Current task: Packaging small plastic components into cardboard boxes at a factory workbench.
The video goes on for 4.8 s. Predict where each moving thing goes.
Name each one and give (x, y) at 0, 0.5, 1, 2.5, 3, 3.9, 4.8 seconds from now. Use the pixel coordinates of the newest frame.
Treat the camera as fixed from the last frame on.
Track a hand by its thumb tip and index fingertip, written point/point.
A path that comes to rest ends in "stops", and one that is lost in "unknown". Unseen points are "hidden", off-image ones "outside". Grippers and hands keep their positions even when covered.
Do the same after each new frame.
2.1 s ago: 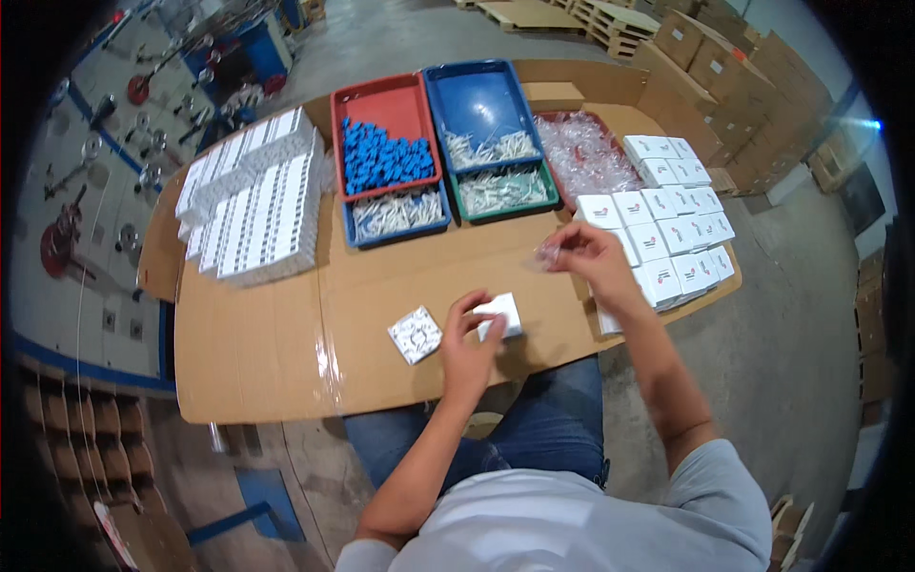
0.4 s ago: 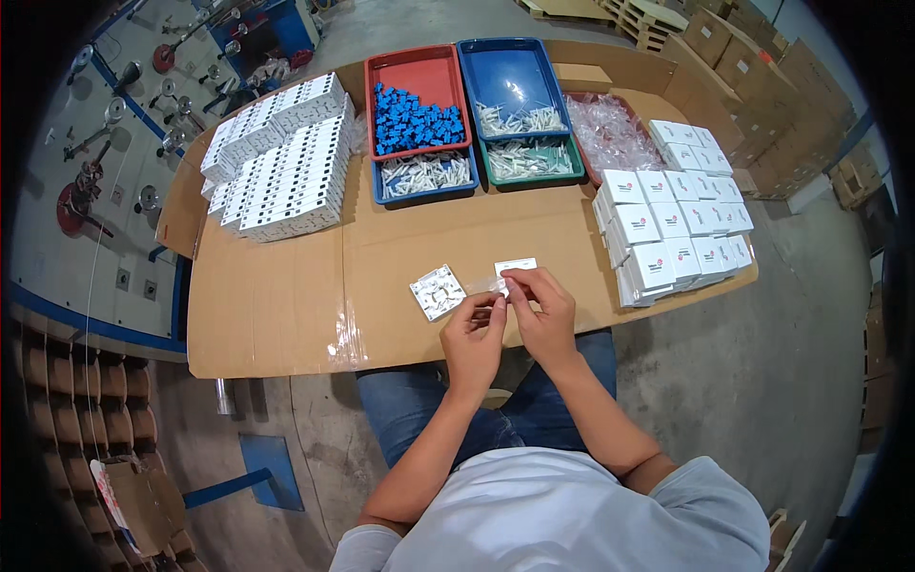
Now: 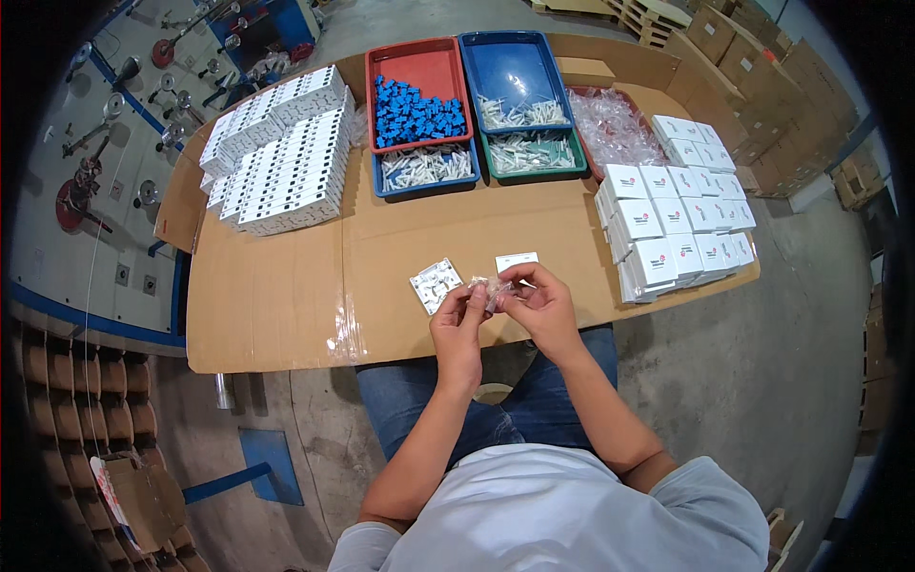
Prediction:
small clear plastic bag: (489, 293) (478, 291) (470, 301) (409, 310) stops
left hand: (473, 287)/(485, 286) (461, 290)/(466, 282) (461, 299)/(446, 281) (422, 304)/(407, 292) stops
right hand: (499, 298)/(501, 276) (498, 297)/(500, 288) (502, 305)/(488, 300) (450, 171)/(445, 174) (449, 173)/(446, 170) (420, 287)/(421, 284) (420, 291)/(419, 287)

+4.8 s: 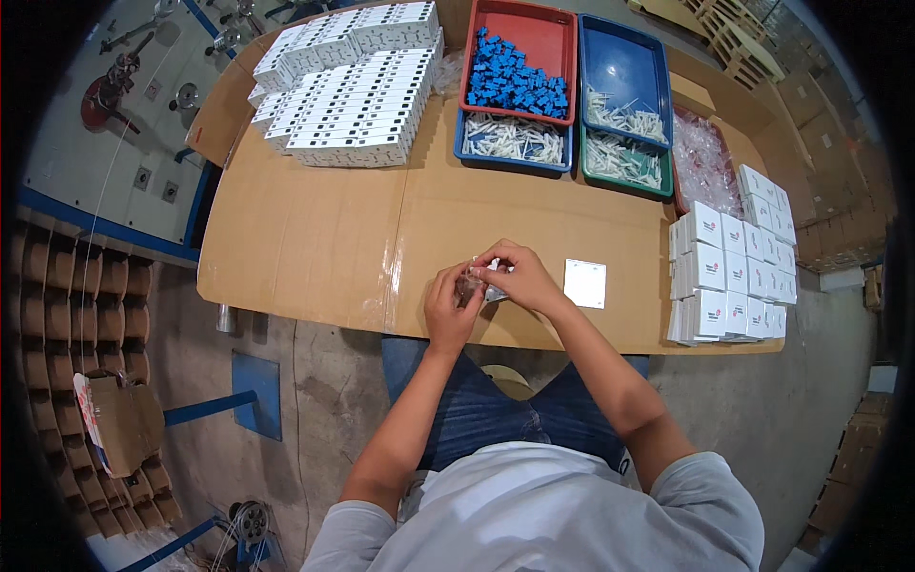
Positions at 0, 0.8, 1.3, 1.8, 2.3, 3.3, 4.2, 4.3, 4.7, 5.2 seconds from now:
small white plastic pin: hidden hidden hidden (537, 220) (489, 240) hidden hidden hidden hidden hidden
small white plastic pin: hidden hidden hidden hidden hidden hidden (501, 163) (499, 219) (481, 267) hidden
right hand: (477, 272)/(477, 267) (627, 130)/(636, 131) (638, 126)/(644, 130) (548, 220)/(549, 215) (499, 243)/(498, 236) (534, 141)/(533, 139) (509, 166)/(510, 161) (506, 217)/(506, 214) (490, 273)/(488, 267) (643, 131)/(643, 130)

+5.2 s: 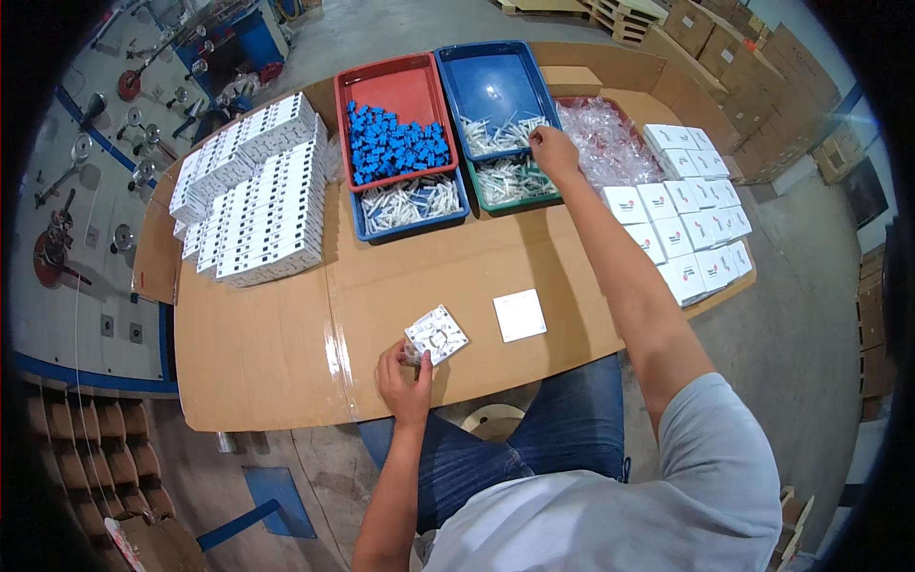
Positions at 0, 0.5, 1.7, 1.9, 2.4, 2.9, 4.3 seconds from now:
small white plastic pin: hidden (513, 136) (415, 341) hidden hidden hidden hidden
right hand: (533, 139)/(533, 136) (519, 140)/(517, 138) (423, 336)/(424, 330) (448, 307)/(450, 302) (548, 165)/(551, 164) (529, 168)/(545, 162) (419, 345)/(422, 338)

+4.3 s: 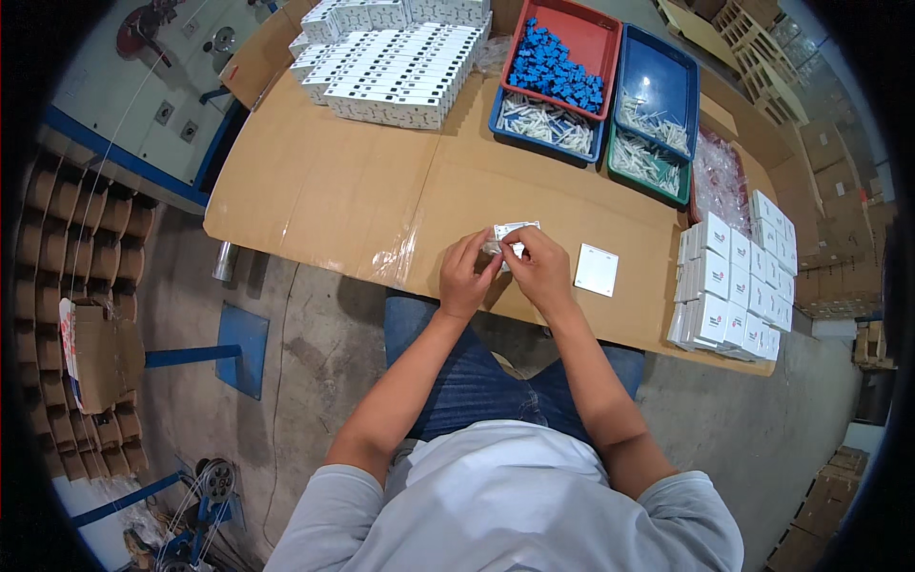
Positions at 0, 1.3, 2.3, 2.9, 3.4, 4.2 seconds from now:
small clear plastic bag: (489, 250) (534, 268) (546, 276) (549, 283) (545, 288) (551, 293)
left hand: (500, 257)/(488, 228) (522, 258)/(522, 253) (532, 264)/(532, 255) (545, 273)/(546, 265) (543, 275)/(546, 270) (546, 288)/(547, 279)
right hand: (505, 245)/(511, 240) (551, 270)/(546, 260) (569, 275)/(567, 262) (565, 279)/(563, 278) (557, 286)/(558, 280) (564, 294)/(559, 285)

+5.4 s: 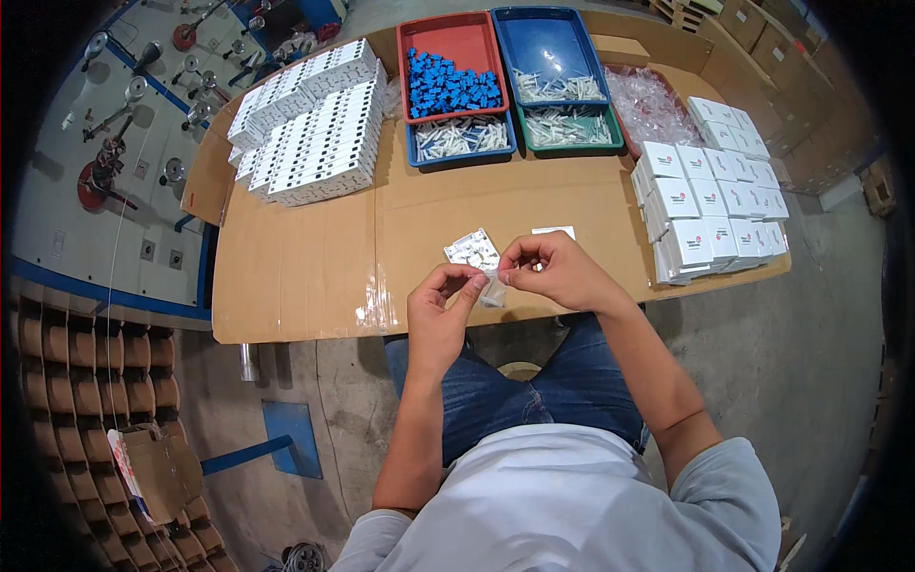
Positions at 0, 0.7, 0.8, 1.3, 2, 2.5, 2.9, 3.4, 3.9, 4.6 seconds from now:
small clear plastic bag: (492, 289) (493, 312) (503, 323) (477, 267) (480, 262) (478, 264) (476, 263) (476, 263) (475, 278) (475, 284)
white square plastic housing: (473, 253) (473, 253) (473, 253) (473, 253) (480, 251) (477, 252) (475, 253) (476, 258) (475, 273) (471, 277)
left hand: (480, 279)/(478, 273) (490, 297)/(489, 294) (502, 325)/(497, 309) (471, 263)/(470, 258) (474, 265)/(471, 257) (470, 265)/(464, 263) (472, 264)/(466, 262) (469, 271)/(464, 267) (476, 301)/(471, 291) (479, 302)/(467, 280)
right hand: (502, 278)/(501, 276) (505, 298)/(502, 297) (512, 314)/(507, 314) (493, 268)/(487, 258) (493, 259)/(489, 256) (493, 270)/(492, 263) (490, 262)/(494, 260) (492, 269)/(493, 266) (486, 275)/(485, 274) (498, 288)/(483, 285)

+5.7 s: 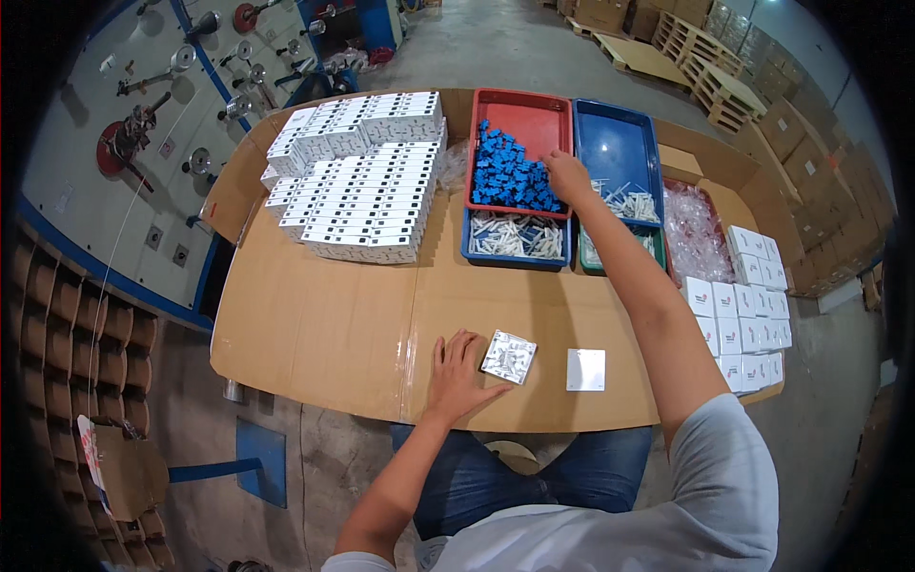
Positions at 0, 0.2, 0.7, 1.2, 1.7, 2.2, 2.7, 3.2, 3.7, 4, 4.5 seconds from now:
small clear plastic bag: (509, 357) (509, 357) (509, 357) (509, 357) (509, 357) (509, 357) (509, 357) (509, 357) (508, 373) (534, 393) hidden
white square plastic housing: (509, 357) (509, 357) (509, 357) (508, 367) (507, 365) (507, 366) (504, 366) (506, 363) (508, 377) (534, 398) (535, 401)
white square cover with logo: (585, 369) (585, 369) (585, 369) (585, 369) (585, 369) (585, 369) (585, 369) (583, 368) (574, 371) (570, 379) (550, 412)
small blue plastic connector: hidden hidden (541, 243) (504, 348) (503, 343) (504, 346) (500, 346) (492, 347) (485, 362) (508, 387) (518, 393)
left hand: (508, 387)/(480, 334) (510, 387)/(487, 339) (508, 391)/(490, 340) (513, 393)/(491, 345) (513, 391)/(491, 347) (512, 389)/(490, 347) (510, 391)/(489, 348) (509, 389)/(490, 338) (518, 397)/(483, 348) (506, 390)/(524, 370) (504, 393)/(530, 365)
right hand: (550, 167)/(541, 160) (544, 166)/(538, 157) (539, 253)/(546, 244) (504, 357)/(506, 342) (505, 357)/(506, 346) (505, 357)/(505, 342) (503, 356)/(504, 344) (564, 355)/(582, 337) (570, 367)/(572, 364) (572, 371)/(559, 349) (530, 422)/(548, 379)

